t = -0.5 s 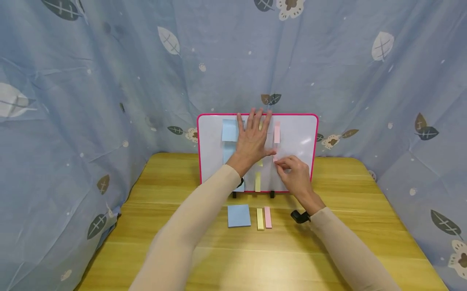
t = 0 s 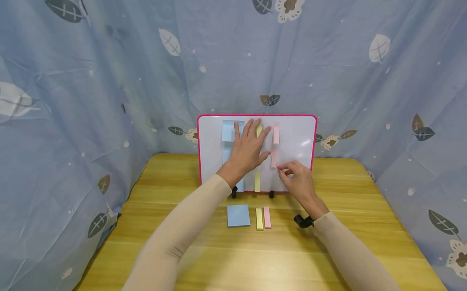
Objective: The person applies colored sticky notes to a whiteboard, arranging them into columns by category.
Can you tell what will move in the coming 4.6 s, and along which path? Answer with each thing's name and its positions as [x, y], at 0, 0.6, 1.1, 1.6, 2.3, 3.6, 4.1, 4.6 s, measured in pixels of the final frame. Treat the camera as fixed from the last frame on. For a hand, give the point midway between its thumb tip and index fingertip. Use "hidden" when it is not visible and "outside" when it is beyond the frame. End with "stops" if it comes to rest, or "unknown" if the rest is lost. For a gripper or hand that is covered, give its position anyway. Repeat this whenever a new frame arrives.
left hand: [268, 140] [265, 159] [260, 190] [255, 212] [259, 223] [262, 225] [264, 224] [266, 222]
right hand: [277, 170] [277, 187] [272, 202] [266, 209] [263, 221] [265, 221] [265, 219] [266, 216]

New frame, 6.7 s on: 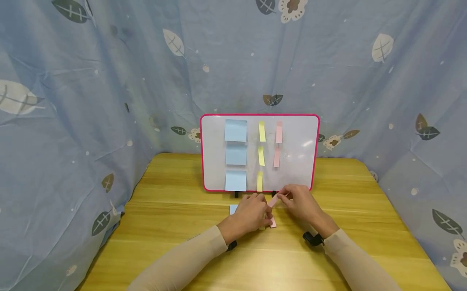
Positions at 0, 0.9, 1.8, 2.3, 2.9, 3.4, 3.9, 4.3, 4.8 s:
pink sticky note strip: [274, 200] [279, 184] [280, 178] [281, 176] [279, 176] [276, 175] stops
left hand: [270, 223] [269, 223] [270, 185] [266, 153] [268, 134] [271, 162] [270, 170] stops
right hand: [276, 198] [283, 186] [285, 181] [285, 182] [282, 184] [278, 185] stops

